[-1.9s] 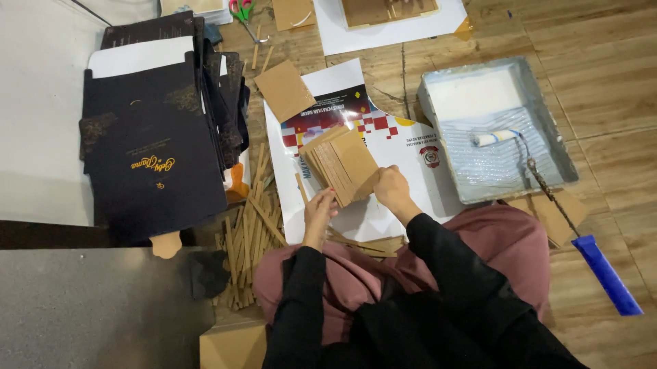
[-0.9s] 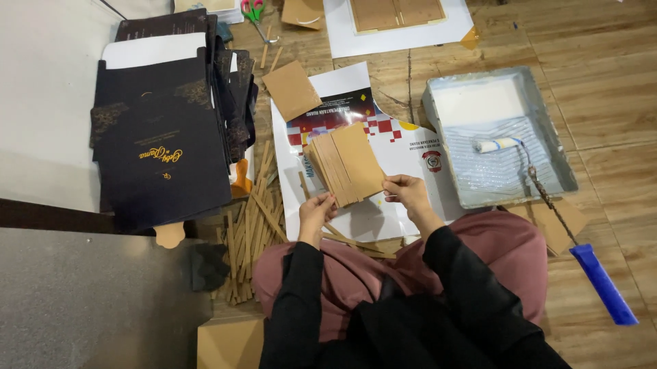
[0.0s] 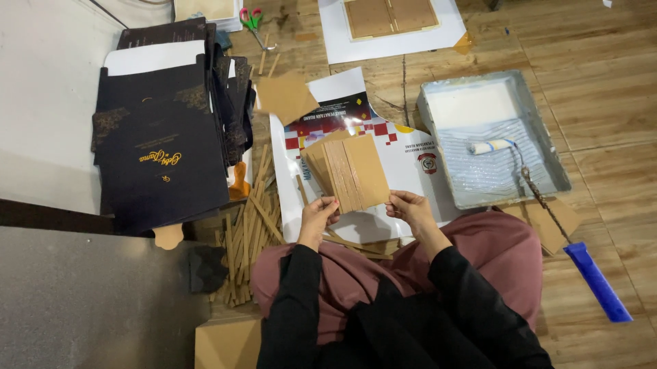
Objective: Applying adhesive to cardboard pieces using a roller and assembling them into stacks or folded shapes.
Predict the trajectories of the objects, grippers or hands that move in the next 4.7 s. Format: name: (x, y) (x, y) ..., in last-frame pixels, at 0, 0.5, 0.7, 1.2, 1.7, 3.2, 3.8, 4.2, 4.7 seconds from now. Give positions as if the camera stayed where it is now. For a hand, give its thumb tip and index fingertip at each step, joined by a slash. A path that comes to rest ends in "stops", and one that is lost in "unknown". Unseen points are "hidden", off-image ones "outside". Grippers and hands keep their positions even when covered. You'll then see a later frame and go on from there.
cardboard piece with narrow strips: (357, 172) (365, 171) (376, 171) (388, 127) (349, 82) stops
paint roller with blue handle: (542, 202) (542, 202) (542, 202) (542, 202) (542, 202) (542, 202) (552, 195) (518, 171) (536, 169)
left hand: (337, 201)/(335, 199) (342, 201)/(341, 198) (327, 193)/(330, 190) (306, 190)/(314, 186) (304, 185)/(315, 181) (305, 200)/(317, 209) (346, 203)/(338, 197) (347, 205)/(338, 197) (342, 201)/(332, 197)
right hand: (391, 197)/(390, 194) (399, 199)/(397, 194) (408, 200)/(406, 195) (418, 156)/(417, 152) (407, 105)/(406, 106) outside/(647, 192) (559, 213)/(559, 206) (531, 194)/(524, 169) (552, 199)/(544, 172)

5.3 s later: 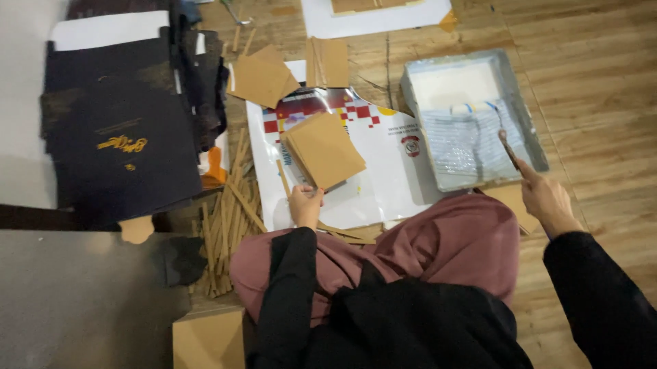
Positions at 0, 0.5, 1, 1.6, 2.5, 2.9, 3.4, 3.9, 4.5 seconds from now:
paint roller with blue handle: (515, 162) (509, 159) (519, 190) (410, 182) (389, 188) (382, 175) (410, 210) (363, 153) outside
left hand: (319, 191)/(311, 191) (336, 190)/(318, 184) (330, 188)/(317, 187) (322, 189)/(316, 195) (320, 194)/(322, 197) (321, 195)/(323, 199) (323, 196)/(324, 199) (323, 195)/(325, 199) (324, 204)/(329, 211)
right hand: (526, 185)/(520, 159) (523, 179)/(514, 156) (536, 210)/(522, 187) (438, 203)/(420, 177) (408, 220)/(382, 190) (402, 203)/(380, 175) (433, 244)/(412, 213) (417, 221)/(394, 191) (435, 24)/outside

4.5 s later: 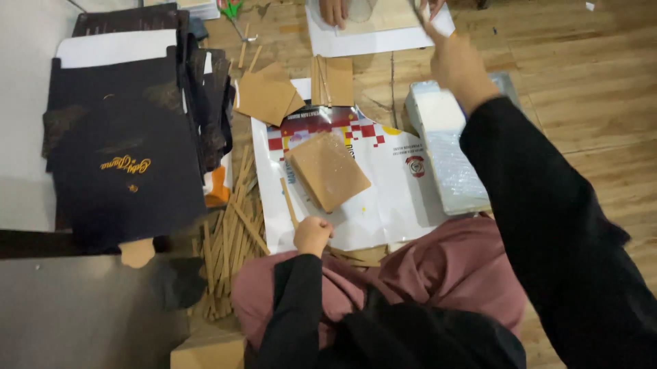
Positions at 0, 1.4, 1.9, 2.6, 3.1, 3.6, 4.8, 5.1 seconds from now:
paint roller with blue handle: (423, 23) (372, 215) (373, 213) (368, 207) (395, 235) (370, 210) (427, 260) (402, 223)
left hand: (327, 229)/(331, 235) (265, 209)/(274, 205) (252, 208)/(266, 200) (250, 210)/(263, 202) (250, 212)/(262, 203) (252, 210)/(262, 202) (263, 209)/(265, 201) (318, 212)/(318, 217)
right hand: (443, 56)/(427, 23) (394, 243)/(377, 216) (396, 241)/(376, 213) (392, 234)/(372, 208) (423, 263)/(400, 237) (397, 238)/(374, 211) (457, 300)/(438, 259) (424, 251)/(404, 226)

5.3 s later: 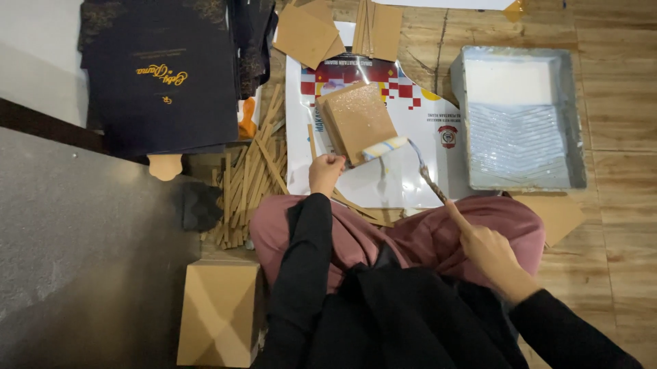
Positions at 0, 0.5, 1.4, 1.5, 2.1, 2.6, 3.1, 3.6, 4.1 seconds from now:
paint roller with blue handle: (446, 201) (442, 191) (450, 203) (455, 199) (402, 135) (451, 202) (387, 143) (453, 221) (425, 166)
left hand: (343, 160)/(343, 166) (348, 165)/(347, 166) (348, 165)/(346, 168) (348, 165)/(346, 169) (347, 165)/(346, 170) (316, 142)/(314, 141) (293, 142)/(298, 145) (309, 148)/(308, 142) (347, 163)/(344, 162)
right hand: (466, 237)/(449, 204) (463, 224)/(446, 191) (469, 242)/(451, 205) (479, 235)/(460, 202) (424, 166)/(408, 137) (480, 241)/(457, 204) (408, 171)/(391, 143) (468, 263)/(463, 223) (443, 197)/(427, 166)

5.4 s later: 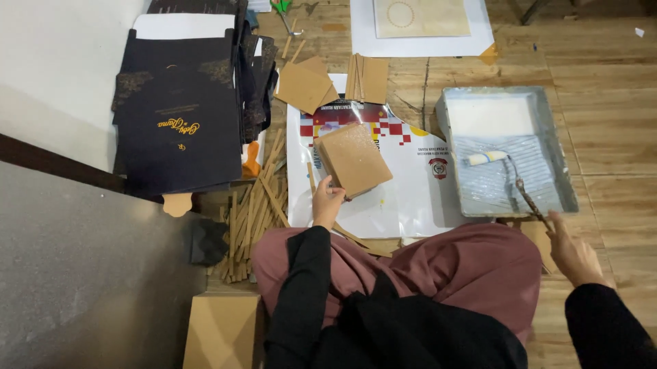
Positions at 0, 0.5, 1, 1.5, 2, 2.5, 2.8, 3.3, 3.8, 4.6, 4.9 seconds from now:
plain cardboard piece: (356, 160) (355, 159) (354, 157) (353, 157) (354, 160) (361, 173) (373, 173) (392, 178) (395, 178) (400, 179) (401, 179)
left hand: (342, 193)/(331, 178) (345, 193)/(339, 182) (347, 194)/(338, 185) (348, 194)/(341, 187) (346, 194)/(340, 188) (342, 201)/(339, 195) (348, 201)/(346, 194) (354, 202)/(357, 194) (351, 193)/(345, 205) (344, 182)/(345, 192) (344, 185)/(342, 190)
right hand: (550, 235)/(553, 215) (500, 203)/(498, 192) (392, 172)/(392, 168) (390, 170)/(391, 168) (389, 175)/(389, 173) (397, 196)/(396, 189) (405, 207)/(402, 200) (417, 216)/(416, 209) stops

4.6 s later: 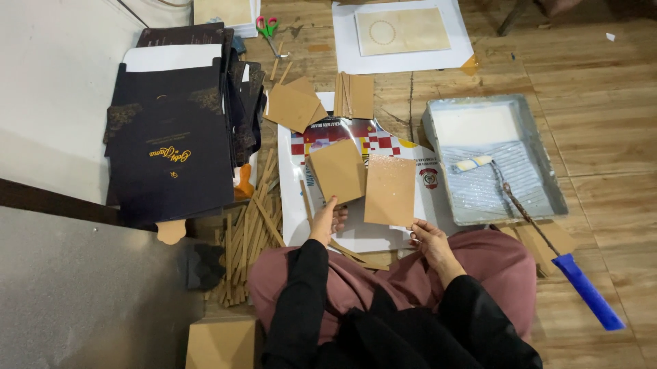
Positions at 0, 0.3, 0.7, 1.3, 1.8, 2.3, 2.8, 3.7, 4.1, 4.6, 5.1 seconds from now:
paint roller with blue handle: (527, 216) (527, 216) (527, 216) (527, 216) (527, 216) (527, 216) (527, 216) (518, 180) (526, 196) (509, 202) (408, 217)
plain cardboard piece: (390, 191) (391, 191) (390, 193) (393, 179) (391, 135) (388, 113) (388, 119) stops
left hand: (335, 196)/(338, 205) (336, 199)/(335, 204) (327, 196)/(330, 202) (333, 198)/(328, 211) (332, 203)/(315, 186) (332, 200)/(312, 181) (336, 203)/(319, 184) (333, 209)/(322, 194) (331, 207)/(326, 195) (334, 209)/(325, 198) (343, 213)/(344, 215)
right hand: (412, 226)/(411, 220) (412, 226)/(411, 220) (412, 227)/(411, 221) (418, 218)/(417, 212) (415, 165)/(417, 162) (417, 148)/(416, 143) (491, 199)/(489, 189) (534, 202)/(521, 177) (548, 226)/(530, 202) (534, 232)/(514, 202) (434, 247)/(412, 221)

